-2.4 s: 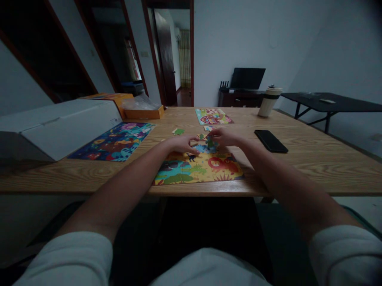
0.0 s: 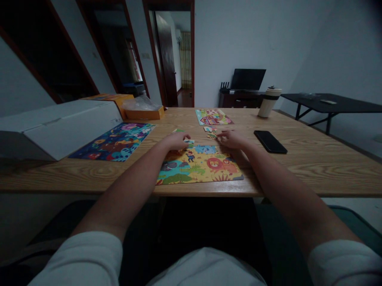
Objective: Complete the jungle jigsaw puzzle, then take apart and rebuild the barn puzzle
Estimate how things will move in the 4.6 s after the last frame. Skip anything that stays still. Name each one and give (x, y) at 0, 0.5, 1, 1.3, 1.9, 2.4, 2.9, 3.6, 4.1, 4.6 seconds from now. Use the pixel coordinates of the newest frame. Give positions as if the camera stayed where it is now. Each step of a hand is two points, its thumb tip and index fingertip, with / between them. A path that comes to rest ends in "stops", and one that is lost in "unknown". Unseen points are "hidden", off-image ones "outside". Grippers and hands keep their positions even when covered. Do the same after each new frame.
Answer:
green and blue white-edged puzzle piece: (190, 143) (204, 145) (214, 146) (224, 149) stops
left hand: (187, 145)/(190, 139) (201, 146)/(201, 143) (196, 145)/(196, 143) stops
right hand: (219, 139)/(217, 137) (210, 144)/(208, 138) (216, 151)/(217, 145) (222, 149)/(232, 150) (221, 150)/(221, 147) (220, 151)/(221, 147) (221, 150)/(224, 147) (221, 152)/(225, 149) (221, 151)/(219, 147) (222, 153)/(221, 148)

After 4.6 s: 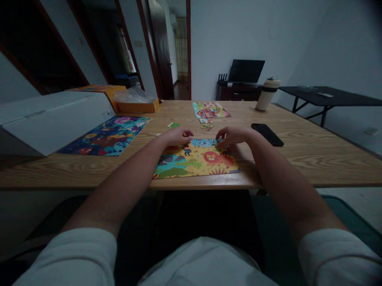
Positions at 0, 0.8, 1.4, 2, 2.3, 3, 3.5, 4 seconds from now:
green and blue white-edged puzzle piece: (218, 142) (193, 133) (191, 132) (187, 132) (190, 134) (189, 137) (187, 136) (186, 132)
left hand: (193, 140)/(192, 138) (189, 132)/(193, 127) (185, 131)/(188, 124) (183, 134)/(182, 136) (187, 131)/(182, 140) (185, 139)/(187, 138) (183, 139)/(185, 135) (182, 130)/(187, 121)
right hand: (219, 147)/(217, 141) (209, 131)/(207, 129) (209, 136)/(207, 132) (209, 136)/(206, 133) (207, 137)/(207, 134) (215, 130)/(213, 129) (228, 126)/(227, 124) (232, 132)/(233, 128)

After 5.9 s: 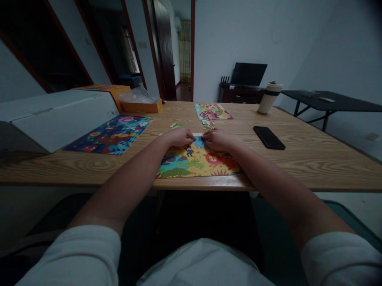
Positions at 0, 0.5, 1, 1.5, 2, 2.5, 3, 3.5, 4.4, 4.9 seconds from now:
green and blue white-edged puzzle piece: hidden (176, 129) (186, 130) (206, 132) (206, 138) stops
green foliage puzzle piece: (175, 126) (175, 126) (175, 126) (175, 126) (175, 126) (175, 126) (175, 126) (177, 129) (182, 130) (184, 132)
left hand: (192, 143)/(195, 142) (177, 132)/(175, 126) (183, 133)/(186, 123) (197, 133)/(201, 127) (196, 141)/(199, 140) (196, 143)/(199, 140) (176, 133)/(175, 125) (180, 133)/(179, 127) (178, 134)/(183, 126) (185, 137)/(181, 127)
right hand: (205, 143)/(201, 142) (220, 131)/(215, 130) (217, 133)/(213, 132) (207, 134)/(207, 135) (208, 136)/(207, 135) (208, 138)/(206, 135) unknown

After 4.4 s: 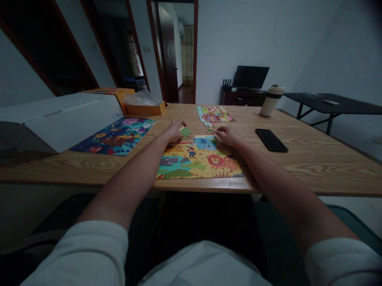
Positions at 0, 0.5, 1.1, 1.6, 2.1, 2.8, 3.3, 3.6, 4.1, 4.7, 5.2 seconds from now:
green foliage puzzle piece: (185, 132) (187, 134) (200, 132) (217, 138) (222, 139) stops
yellow and green patterned puzzle piece: (211, 130) (211, 130) (211, 130) (211, 130) (211, 130) (212, 130) (226, 133) (224, 145) (224, 146) (225, 147) (227, 147)
left hand: (181, 136)/(185, 127) (188, 139)/(184, 128) (196, 139)/(197, 126) (197, 143)/(199, 139) (196, 143)/(198, 139) (197, 144)/(198, 140) (197, 144)/(198, 140) (196, 144)/(198, 140) (196, 144)/(197, 140) (196, 144)/(198, 140) (204, 155)/(203, 140)
right hand: (216, 132)/(215, 134) (216, 133)/(215, 134) (211, 133)/(211, 125) (223, 136)/(218, 135) (222, 138)/(219, 138) (209, 133)/(215, 126) (223, 136)/(229, 127) (225, 152)/(222, 142) (226, 149)/(220, 146) (223, 148)/(221, 146) (224, 147)/(225, 146)

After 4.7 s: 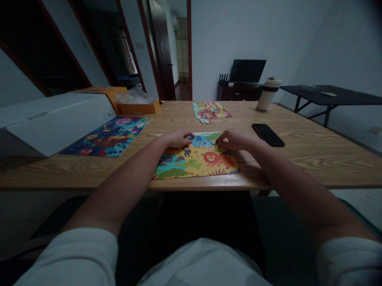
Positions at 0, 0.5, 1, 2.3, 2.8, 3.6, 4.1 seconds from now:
jungle jigsaw puzzle: (196, 156) (196, 156) (196, 156) (207, 149) stops
pink and blue puzzle piece: hidden (204, 121) (207, 121) (188, 123) (194, 135) stops
left hand: (191, 142)/(194, 138) (199, 153)/(199, 138) (210, 126)/(208, 119) (185, 128)/(187, 119) (189, 136)/(194, 134) (196, 137)/(196, 136) (200, 141)/(197, 137)
right hand: (219, 145)/(217, 143) (220, 144)/(221, 143) (230, 143)/(231, 140) (224, 145)/(225, 135) (220, 147)/(221, 136) stops

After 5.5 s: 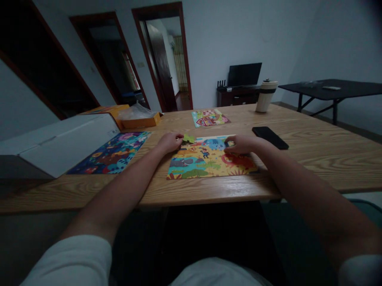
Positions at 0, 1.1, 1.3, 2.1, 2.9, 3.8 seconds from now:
jungle jigsaw puzzle: (209, 156) (209, 156) (209, 156) (207, 157) (203, 154) (192, 152)
left hand: (182, 138)/(183, 137) (189, 145)/(190, 146) (192, 145)/(191, 145) (198, 150)/(196, 145) (205, 167)/(205, 147) (189, 157)/(191, 144)
right hand: (225, 151)/(225, 143) (226, 151)/(226, 143) (226, 151)/(226, 143) (211, 152)/(212, 140) (217, 145)/(223, 136) (218, 150)/(218, 145)

